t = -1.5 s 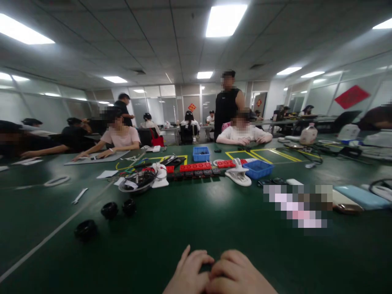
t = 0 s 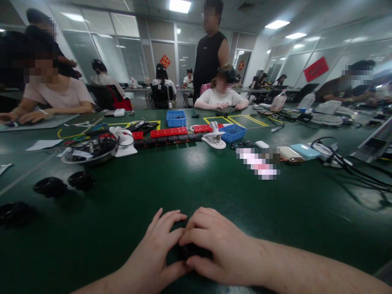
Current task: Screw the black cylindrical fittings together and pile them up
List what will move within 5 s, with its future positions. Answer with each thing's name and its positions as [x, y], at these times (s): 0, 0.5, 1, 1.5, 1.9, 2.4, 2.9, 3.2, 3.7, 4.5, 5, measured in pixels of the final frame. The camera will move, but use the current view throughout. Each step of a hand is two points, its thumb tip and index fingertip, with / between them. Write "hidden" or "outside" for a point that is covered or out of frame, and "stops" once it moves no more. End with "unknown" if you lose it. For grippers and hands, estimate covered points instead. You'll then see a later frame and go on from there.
black threaded cylindrical fitting: [191, 252] [189, 254] [195, 254] [193, 245] [189, 248] [191, 248] [191, 250] [193, 245] [195, 249] [192, 240] [196, 245]
black ring-shaped fitting nut: [194, 251] [189, 253] [196, 251] [194, 243] [191, 246] [193, 246] [193, 249] [194, 243] [195, 247] [194, 238] [196, 243]
left hand: [188, 261]/[194, 238] [189, 270]/[189, 216] [189, 282]/[212, 240] [192, 268]/[193, 232] [192, 268]/[198, 239] [193, 263]/[200, 231] [192, 266]/[195, 239] [195, 263]/[195, 240] [183, 268]/[189, 204] [196, 257]/[195, 235] [185, 256]/[201, 213]
right hand: [190, 264]/[181, 250] [199, 253]/[183, 231] [210, 279]/[188, 235] [189, 266]/[190, 233] [193, 262]/[187, 245] [197, 262]/[184, 245] [192, 273]/[180, 247] [186, 278]/[186, 236] [203, 253]/[188, 218] [190, 258]/[191, 235] [214, 260]/[195, 219]

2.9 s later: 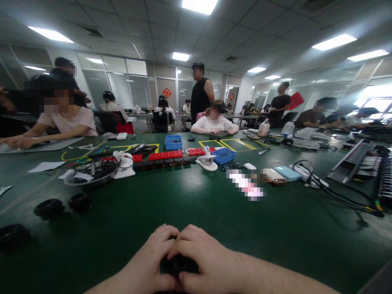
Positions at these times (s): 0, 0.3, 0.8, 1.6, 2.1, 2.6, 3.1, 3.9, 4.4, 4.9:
black threaded cylindrical fitting: [177, 265] [179, 260] [180, 263] [179, 257] [182, 258] [193, 256] [187, 251] [188, 253] [186, 261] [187, 254]
black ring-shaped fitting nut: [179, 265] [180, 259] [181, 261] [181, 255] [182, 256] [194, 253] [189, 249] [190, 251] [188, 258] [189, 252]
left hand: [178, 287]/[183, 258] [181, 282]/[182, 260] [169, 287]/[178, 223] [183, 276]/[183, 255] [171, 270]/[188, 229] [189, 273]/[190, 256] [202, 265]/[188, 243] [195, 262]/[182, 252] [180, 256]/[195, 260] [197, 271]/[182, 247]
right hand: [177, 288]/[168, 262] [172, 292]/[174, 252] [187, 266]/[176, 234] [177, 273]/[178, 252] [198, 276]/[183, 238] [189, 279]/[182, 261] unknown

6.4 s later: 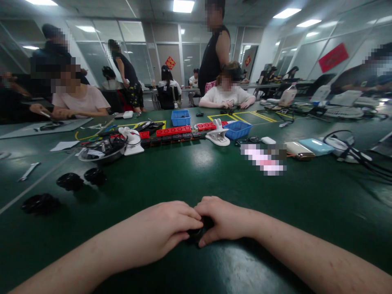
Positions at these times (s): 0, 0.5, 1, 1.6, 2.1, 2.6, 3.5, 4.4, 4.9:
black threaded cylindrical fitting: [197, 234] [202, 225] [197, 234] [195, 225] [196, 235] [202, 225] [199, 227] [200, 232] [198, 228]
black ring-shaped fitting nut: [198, 231] [205, 223] [199, 231] [197, 223] [197, 232] [203, 223] [201, 225] [202, 229] [201, 226]
left hand: [188, 234]/[210, 234] [207, 235]/[191, 222] [186, 232]/[207, 236] [208, 231]/[192, 220] [190, 237]/[203, 233] [210, 227]/[193, 220] [201, 245]/[192, 224] [196, 240]/[202, 232] [216, 234]/[195, 221]

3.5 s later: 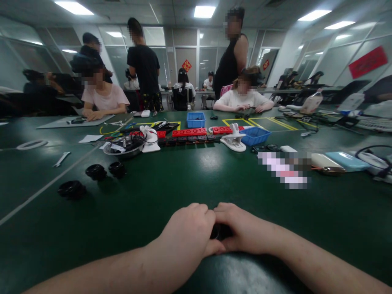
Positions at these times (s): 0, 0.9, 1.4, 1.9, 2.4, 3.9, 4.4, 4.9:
black threaded cylindrical fitting: [217, 233] [219, 238] [218, 234] [213, 241] [219, 233] hidden [212, 239] [218, 234]
black ring-shaped fitting nut: [220, 231] [221, 236] [221, 232] [215, 238] [221, 232] hidden [214, 237] [221, 233]
left hand: [221, 252]/[210, 229] [216, 246]/[221, 239] [239, 244]/[214, 226] [203, 241]/[221, 247] [225, 249]/[211, 226] [229, 248]/[226, 222] [209, 248]/[220, 238] [226, 246]/[204, 230]
right hand: [215, 256]/[210, 236] [215, 255]/[211, 237] [215, 248]/[208, 236] [215, 258]/[210, 239] [213, 253]/[208, 237] [209, 254]/[199, 234] [215, 257]/[208, 238] [216, 253]/[214, 238]

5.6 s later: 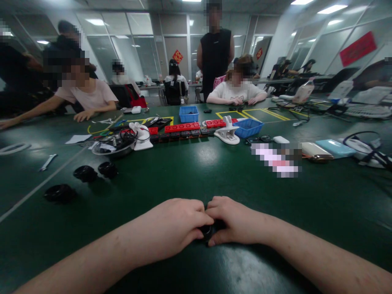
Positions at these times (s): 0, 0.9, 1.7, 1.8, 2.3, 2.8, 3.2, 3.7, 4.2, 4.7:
left hand: [201, 234]/[216, 233] [215, 223]/[203, 208] [206, 240]/[204, 226] [216, 237]/[201, 223] [211, 224]/[221, 226] [205, 235]/[214, 232] [207, 235]/[207, 231] [216, 234]/[196, 222] [197, 238]/[219, 235] [208, 243]/[196, 224]

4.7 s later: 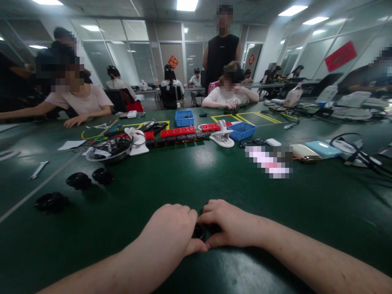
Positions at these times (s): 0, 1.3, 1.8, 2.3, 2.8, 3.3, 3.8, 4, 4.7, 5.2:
black threaded cylindrical fitting: [200, 233] [204, 233] [198, 234] [198, 236] [190, 224] [187, 219] stops
black ring-shaped fitting nut: [202, 231] [207, 232] [198, 235] [202, 236] [205, 205] [206, 199] [208, 209] [212, 213] stops
left hand: [202, 247]/[192, 229] [204, 241]/[197, 230] [185, 271]/[190, 219] [197, 252]/[200, 226] [189, 235]/[194, 217] [189, 229]/[192, 211] unknown
right hand: [204, 249]/[198, 231] [205, 250]/[201, 233] [208, 259]/[195, 225] [198, 263]/[194, 229] [206, 218]/[198, 197] [206, 211]/[208, 206] [211, 217]/[201, 206] [207, 228]/[205, 210] [200, 225]/[200, 199] [201, 224]/[202, 206]

